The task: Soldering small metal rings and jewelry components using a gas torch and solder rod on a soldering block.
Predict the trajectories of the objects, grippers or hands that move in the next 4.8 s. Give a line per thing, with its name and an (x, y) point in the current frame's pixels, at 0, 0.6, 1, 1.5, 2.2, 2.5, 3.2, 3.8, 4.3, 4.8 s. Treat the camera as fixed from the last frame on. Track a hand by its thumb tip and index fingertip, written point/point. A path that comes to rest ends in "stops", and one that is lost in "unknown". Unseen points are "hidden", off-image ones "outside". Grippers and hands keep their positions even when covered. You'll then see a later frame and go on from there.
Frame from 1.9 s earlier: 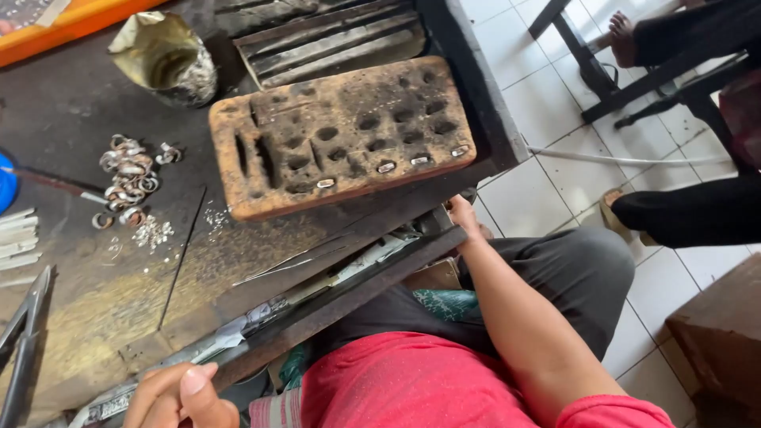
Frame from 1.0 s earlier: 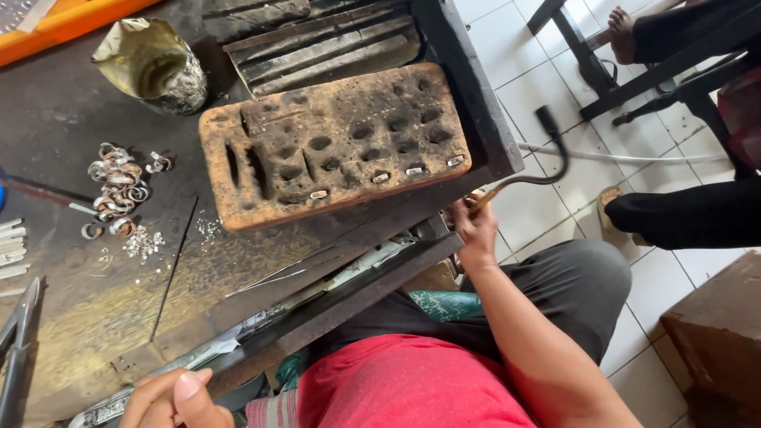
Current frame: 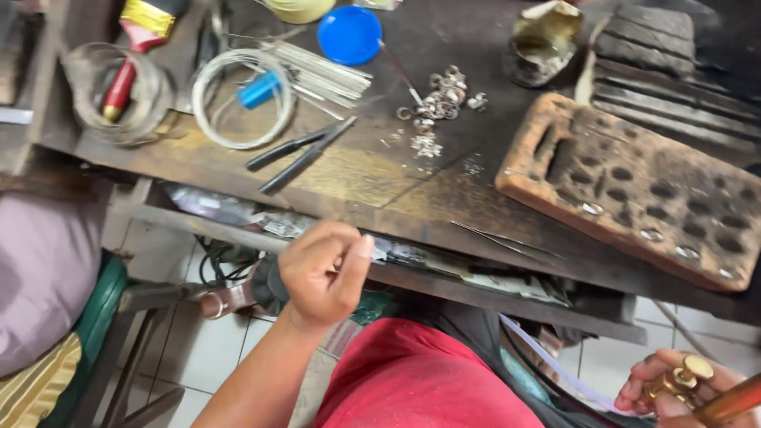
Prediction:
gas torch with curved neck: (731, 402) (663, 310) (668, 300) (644, 280) (654, 277) (712, 318) (723, 323) (748, 337) (721, 324) (691, 385)
blue lighter: (260, 89) (263, 73) (260, 71) (249, 79) (415, 240) (596, 303) (633, 354) (611, 324) (616, 273) (561, 293)
left hand: (362, 234)/(353, 263) (261, 84)/(253, 68) (234, 94)/(226, 80) (228, 60)/(235, 56) (444, 273)/(453, 247) (614, 338)/(623, 327) (682, 401)/(690, 386) (666, 365)/(658, 349) (663, 296)/(661, 289) (574, 292)/(593, 295)
right hand: (654, 387)/(646, 364) (602, 351)/(592, 347) (607, 360)/(598, 351) (596, 356)/(591, 344) (609, 355)/(606, 340) (618, 379)/(616, 379) (638, 413)/(641, 397) (646, 397)/(662, 396) (643, 371)/(660, 379) outside

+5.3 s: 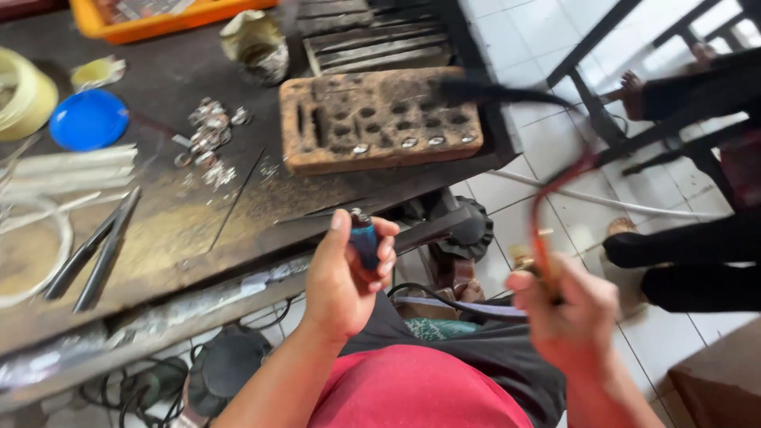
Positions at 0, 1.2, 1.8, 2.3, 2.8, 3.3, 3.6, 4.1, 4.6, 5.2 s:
gas torch with curved neck: (542, 196) (455, 231) (460, 228) (475, 197) (485, 200) (522, 199) (534, 183) (545, 185) (525, 191) (501, 214)
blue lighter: (364, 241) (383, 243) (387, 237) (435, 263) (432, 247) (312, 269) (137, 241) stops
left hand: (341, 214)/(392, 233) (360, 209)/(415, 236) (358, 199)/(425, 235) (465, 272)/(470, 260) (467, 264)/(468, 259) (344, 280)/(348, 257) (135, 267)/(123, 238) (207, 260)/(180, 242) (202, 265)/(202, 271) (204, 255)/(205, 262)
right hand: (517, 274)/(522, 277) (446, 301)/(438, 299) (451, 298)/(444, 303) (466, 292)/(461, 262) (471, 286)/(466, 276) (490, 268)/(487, 287) (508, 252)/(507, 233) (517, 233)/(511, 216) (513, 251)/(509, 248) (500, 269)/(503, 270)

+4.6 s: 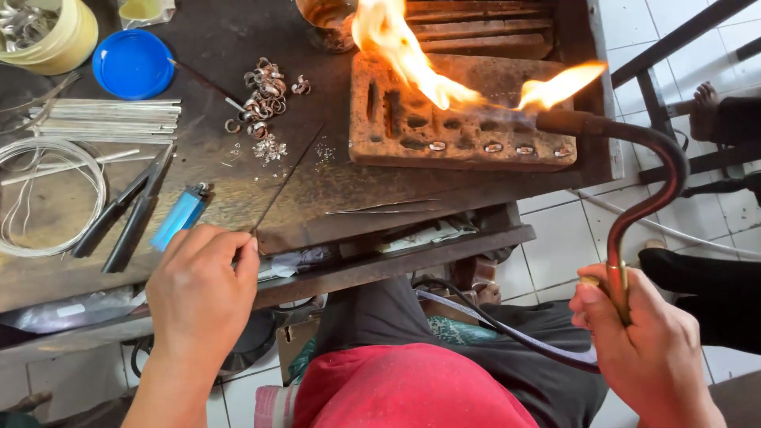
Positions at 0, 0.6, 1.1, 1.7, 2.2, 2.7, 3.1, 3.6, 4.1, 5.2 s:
gas torch with curved neck: (622, 224) (580, 240) (575, 242) (570, 229) (565, 240) (561, 251) stops
thin dark solder rod: (289, 176) (291, 170) (270, 177) (268, 137) (393, 183) (410, 192) stops
left hand: (245, 243)/(245, 250) (249, 232)/(249, 240) (211, 233)/(221, 233) (274, 135)/(277, 131) (374, 215)/(388, 197) (398, 218)/(410, 203) (400, 215)/(412, 201) (403, 212)/(412, 197) stops
right hand: (594, 289)/(586, 282) (569, 302)/(568, 301) (564, 302)/(567, 307) (558, 297)/(555, 299) (552, 302)/(547, 307) (548, 311)/(545, 314) (543, 308)/(542, 311) (542, 306)/(547, 323) (542, 305)/(539, 312) (542, 304)/(538, 310)

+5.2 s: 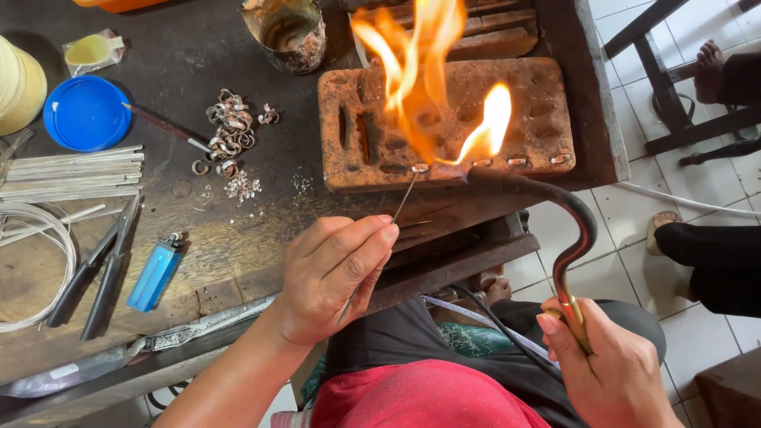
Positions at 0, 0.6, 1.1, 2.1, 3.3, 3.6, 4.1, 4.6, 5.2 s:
gas torch with curved neck: (564, 262) (565, 260) (579, 266) (589, 267) (569, 263) stops
right hand: (552, 320)/(549, 325) (552, 317)/(548, 320) (559, 319)/(559, 321) (563, 321)/(570, 321) (553, 319)/(563, 329) (552, 320)/(561, 328) stops

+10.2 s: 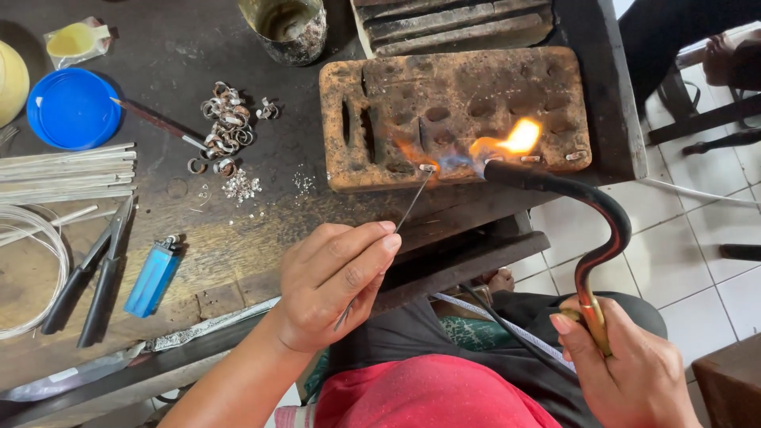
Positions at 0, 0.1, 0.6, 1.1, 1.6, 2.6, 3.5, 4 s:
gas torch with curved neck: (586, 263) (586, 263) (585, 264) (582, 266) (566, 263) (586, 260) (569, 261) (606, 259)
thin dark solder rod: (400, 222) (399, 223) (398, 222) (398, 221) (398, 222) (393, 220) (390, 220) (277, 254)
left hand: (387, 255)/(395, 242) (387, 255)/(395, 242) (386, 257)/(393, 243) (386, 257)/(393, 240) (385, 257)/(395, 240) (377, 251)/(391, 237) (373, 253)/(387, 240) (294, 243)/(299, 232)
right hand: (565, 321)/(571, 320) (567, 321)/(570, 320) (565, 321)/(567, 320) (563, 323)/(567, 323) (553, 324)/(557, 319) (564, 317)/(568, 317) (551, 319)/(555, 316) (575, 313)/(586, 326)

